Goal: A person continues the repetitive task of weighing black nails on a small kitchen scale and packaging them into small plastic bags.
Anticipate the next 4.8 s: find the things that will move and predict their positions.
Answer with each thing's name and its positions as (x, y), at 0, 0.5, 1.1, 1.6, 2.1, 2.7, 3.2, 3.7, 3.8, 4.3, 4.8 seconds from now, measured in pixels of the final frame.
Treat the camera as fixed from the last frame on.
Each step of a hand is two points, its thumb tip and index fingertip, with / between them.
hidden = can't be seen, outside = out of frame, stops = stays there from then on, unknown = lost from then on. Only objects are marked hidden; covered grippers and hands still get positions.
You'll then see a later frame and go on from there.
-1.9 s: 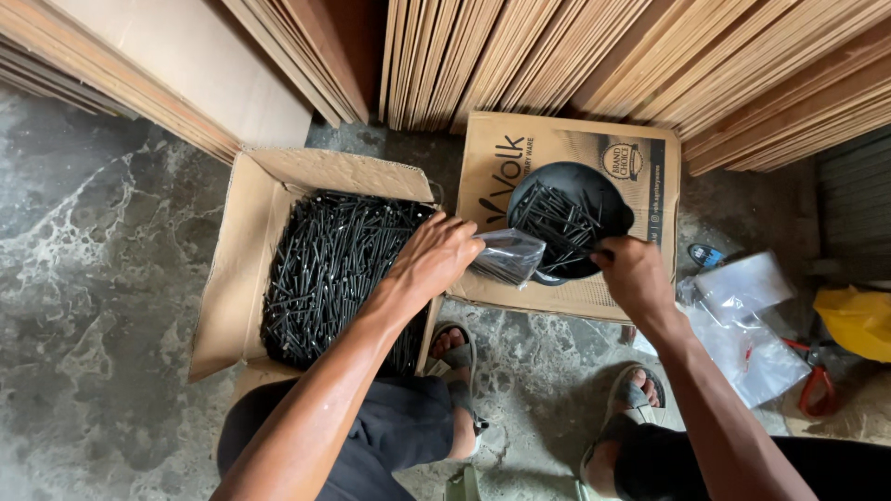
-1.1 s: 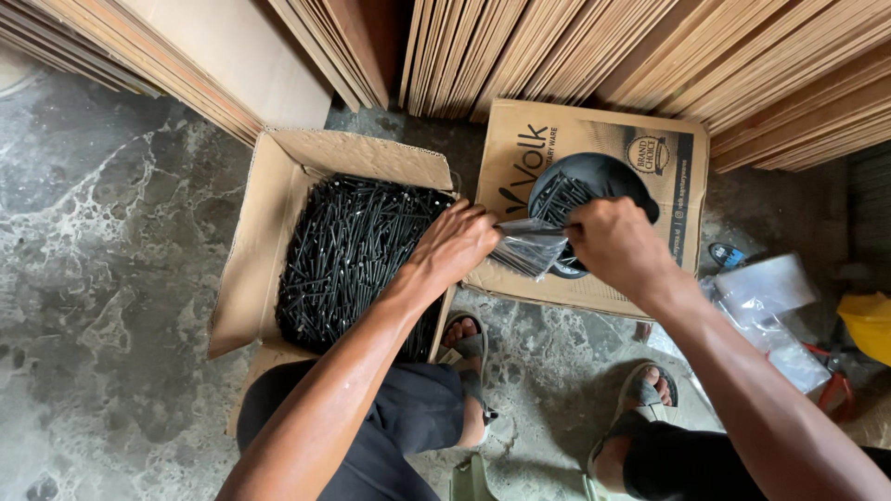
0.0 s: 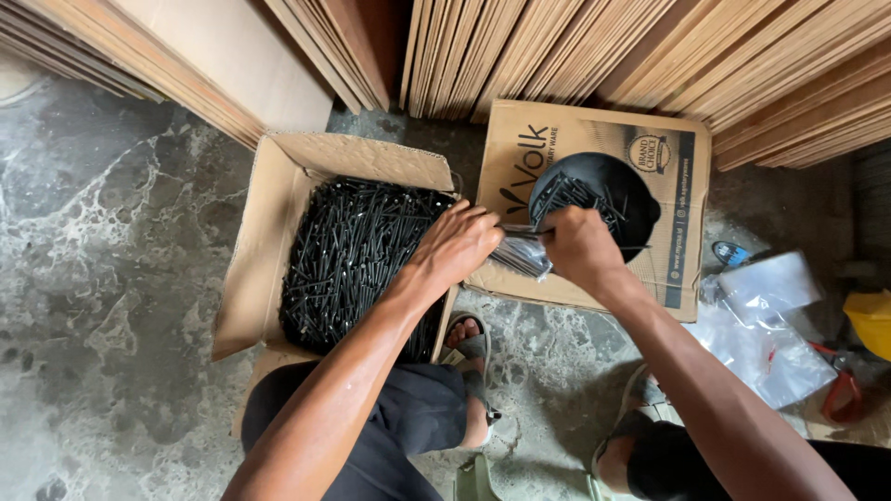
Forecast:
left hand: (493, 237)/(487, 238) (490, 238)/(489, 240) (488, 235)/(488, 237) (486, 238)/(486, 238) (485, 243)/(490, 240) (489, 251)/(500, 243) stops
right hand: (544, 235)/(536, 238) (546, 233)/(538, 227) (539, 254)/(537, 233) (548, 252)/(541, 237) (550, 264)/(556, 263) (551, 259)/(547, 255) (600, 206)/(610, 198) (609, 203)/(620, 198) (609, 208)/(620, 204) (617, 210)/(604, 195) (590, 219)/(583, 205)

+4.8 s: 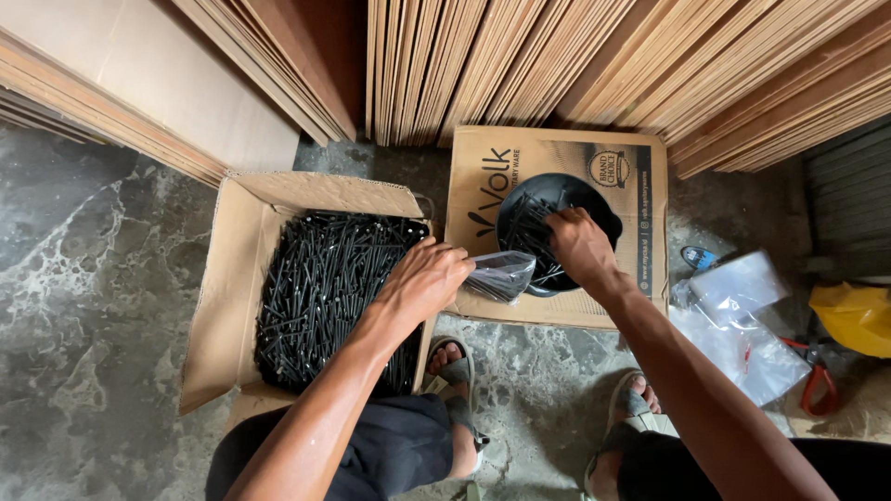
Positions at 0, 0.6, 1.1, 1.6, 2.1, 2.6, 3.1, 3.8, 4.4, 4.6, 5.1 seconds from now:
handful of black nails: hidden hidden hidden hidden (564, 240) (572, 245) (582, 243) (487, 254) (490, 258) (487, 260) hidden
left hand: (454, 282)/(467, 272) (452, 283)/(458, 278) (456, 279)/(458, 277) (449, 276)/(457, 280) (450, 280)/(461, 275) (448, 277)/(458, 272) (455, 277)/(464, 270) (466, 268)/(452, 280) stops
right hand: (554, 240)/(546, 227) (562, 252)/(558, 242) (548, 254)/(542, 237) (564, 234)/(553, 237) (556, 249)/(559, 239) (576, 255)/(570, 252) (584, 247)/(578, 238) (503, 264)/(507, 265) (505, 275)/(512, 279) (497, 276)/(510, 285) (505, 289)/(507, 292)

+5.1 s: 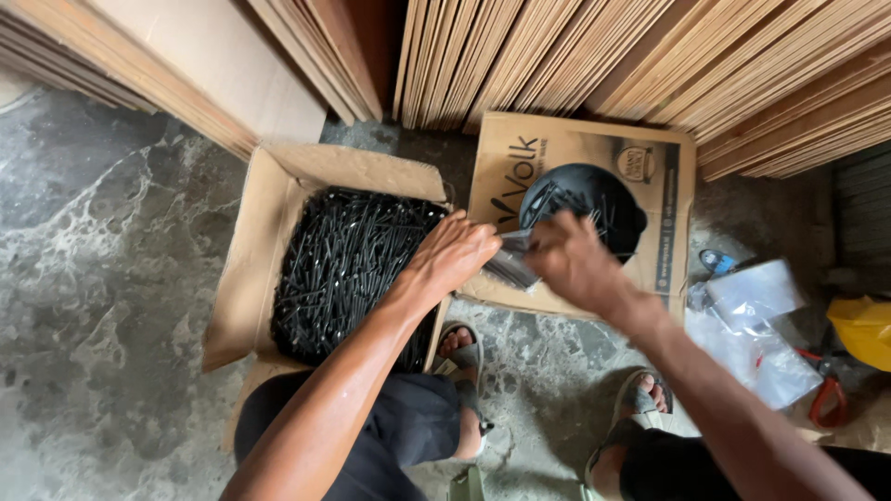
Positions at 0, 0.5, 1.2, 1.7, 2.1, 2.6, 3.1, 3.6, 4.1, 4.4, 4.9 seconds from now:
right hand: (531, 271)/(532, 275) (590, 244)/(591, 241) (562, 245)/(565, 240) (575, 246)/(574, 240) (554, 253)/(554, 241) (574, 237)/(573, 233) (581, 237)/(589, 232) (581, 235)/(584, 227) (583, 235)/(585, 234) (571, 239)/(584, 234) (576, 233)/(587, 225)

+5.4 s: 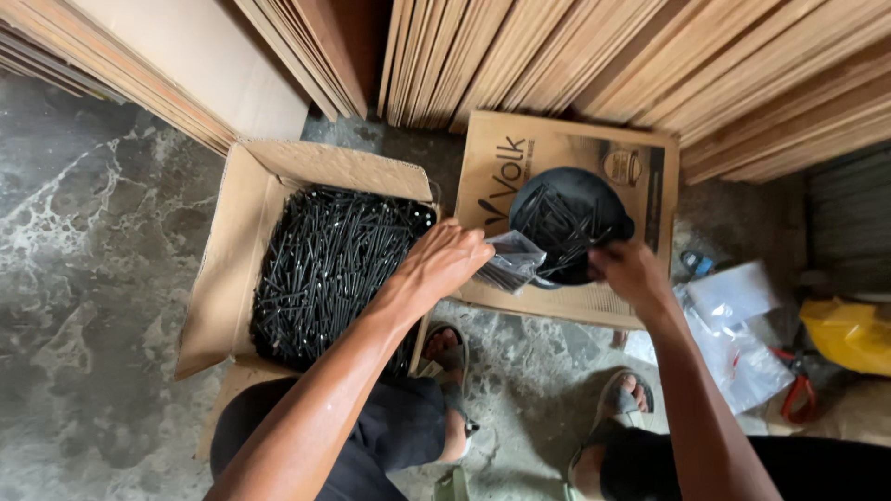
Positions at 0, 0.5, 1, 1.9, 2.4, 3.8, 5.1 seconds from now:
handful of black nails: (590, 252) (536, 248) (503, 244) (511, 247) (519, 258) hidden hidden
left hand: (478, 258)/(465, 270) (475, 251)/(464, 267) (477, 245)/(469, 261) (478, 247)/(471, 258) (480, 245)/(469, 256) (480, 241)/(472, 253) (483, 248)/(482, 251)
right hand: (586, 260)/(591, 269) (544, 254)/(545, 266) (509, 247)/(521, 264) (533, 272)/(510, 254) (531, 277)/(517, 260) (522, 256)/(521, 256) (528, 255)/(521, 247)

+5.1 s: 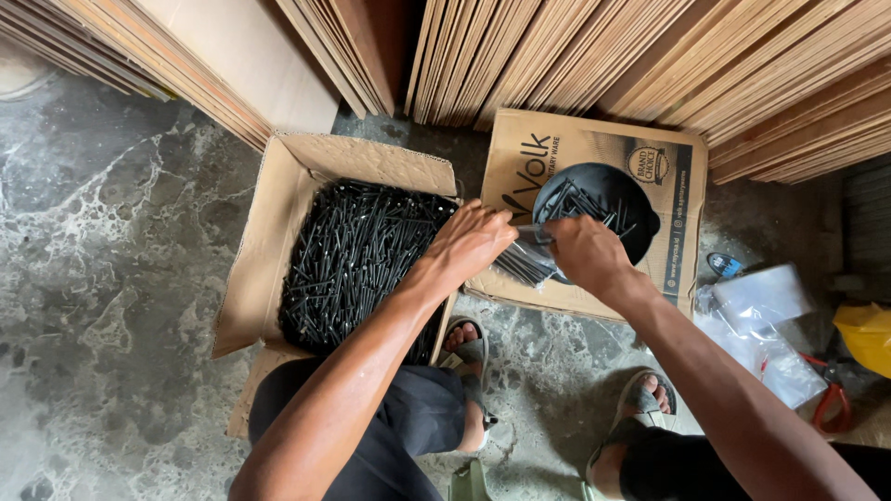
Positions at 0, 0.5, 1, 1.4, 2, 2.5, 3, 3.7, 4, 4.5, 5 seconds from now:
handful of black nails: hidden hidden hidden hidden hidden hidden (597, 217) (602, 230) (655, 235) (614, 249) (631, 236)
left hand: (507, 238)/(506, 241) (506, 236)/(502, 236) (484, 244)/(495, 238) (493, 249)/(512, 242) (506, 243)/(493, 250) (492, 249)/(494, 248) (494, 245)/(496, 245) (491, 248)/(496, 244) (491, 246)/(497, 240) (499, 240)/(498, 242) (501, 238)/(497, 241)
right hand: (552, 246)/(545, 238) (547, 248)/(542, 249) (561, 256)/(560, 251) (555, 269)/(550, 256) (582, 244)/(587, 231) (572, 242)/(584, 237) (589, 219)/(593, 227) (604, 225)/(596, 235) (649, 247)/(649, 244) (615, 243)/(613, 248) (640, 260)/(639, 262)

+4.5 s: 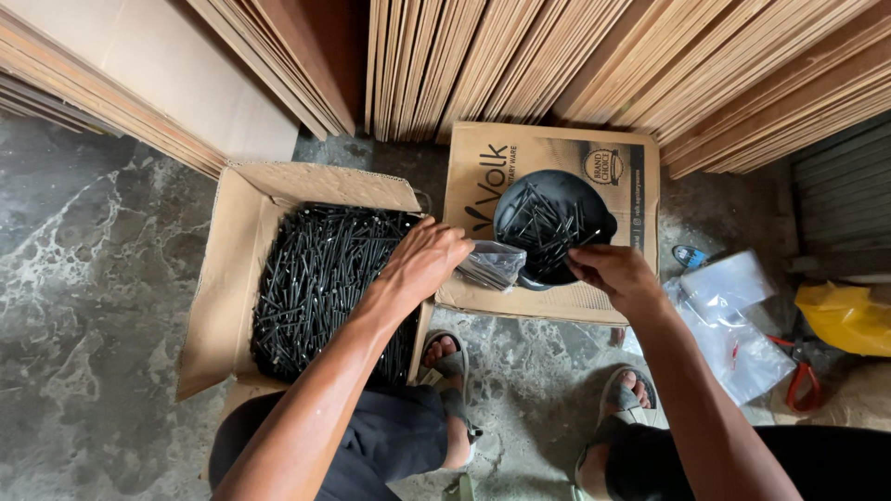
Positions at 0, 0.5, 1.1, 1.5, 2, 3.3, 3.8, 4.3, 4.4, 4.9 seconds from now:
clear plastic bag of nails: (491, 264) (493, 264) (492, 264) (481, 269) (477, 268) (487, 262) (512, 282) (487, 256) stops
handful of black nails: (571, 256) (589, 241) (510, 249) (487, 246) (485, 246) hidden hidden hidden hidden hidden
left hand: (459, 256)/(460, 258) (462, 253)/(458, 256) (455, 250)/(445, 268) (443, 249)/(435, 271) (458, 255)/(449, 274) (446, 269)/(468, 245) (471, 266)/(493, 261) (454, 215)/(461, 218) stops
right hand: (571, 250)/(570, 255) (599, 264)/(599, 266) (540, 255)/(537, 255) (505, 239)/(520, 255) (492, 245)/(497, 255) (508, 259)/(511, 258) (505, 333)/(497, 274) (492, 306)/(496, 254) (491, 306)/(491, 256) (515, 276)/(505, 269)

